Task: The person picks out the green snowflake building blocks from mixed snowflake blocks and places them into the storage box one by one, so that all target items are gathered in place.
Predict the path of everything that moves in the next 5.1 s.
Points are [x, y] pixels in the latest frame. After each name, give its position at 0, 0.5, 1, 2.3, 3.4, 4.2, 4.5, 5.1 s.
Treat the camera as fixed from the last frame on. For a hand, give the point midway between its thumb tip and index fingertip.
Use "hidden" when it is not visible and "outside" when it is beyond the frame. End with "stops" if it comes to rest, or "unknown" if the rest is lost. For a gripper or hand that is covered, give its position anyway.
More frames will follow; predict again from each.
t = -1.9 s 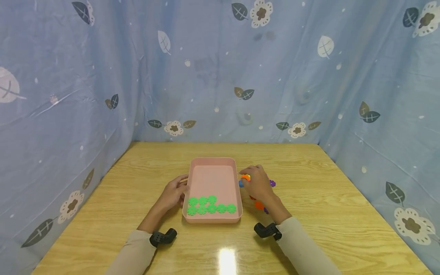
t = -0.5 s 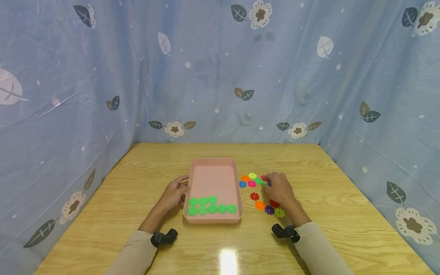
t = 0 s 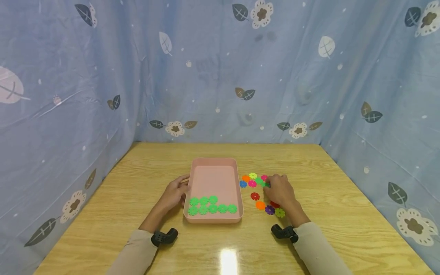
green snowflake block: [263, 183] [264, 185] [262, 182] [243, 176] [229, 191] [224, 195] [223, 197] [223, 199]
right hand: [267, 188] [267, 188] [263, 182] [246, 176] [231, 189] [226, 194] [225, 196] [224, 198]

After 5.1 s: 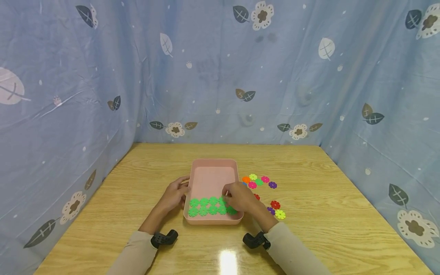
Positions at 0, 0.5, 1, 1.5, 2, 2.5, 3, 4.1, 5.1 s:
green snowflake block: [259, 182] [259, 182] [259, 182] [259, 182] [259, 182] [259, 182] [258, 181] [258, 183] [249, 181]
right hand: [224, 199] [225, 193] [234, 184] [244, 181] [253, 179] [263, 178] [261, 182] [261, 185] [250, 180]

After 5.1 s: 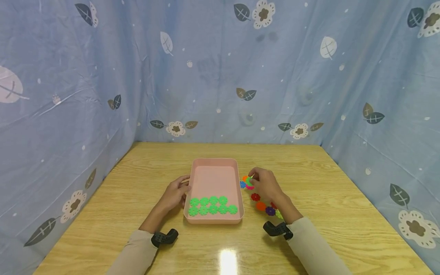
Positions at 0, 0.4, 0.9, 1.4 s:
green snowflake block: [249, 181] [243, 179] [236, 187] [232, 197]
right hand: [250, 179] [245, 178] [237, 185] [233, 196]

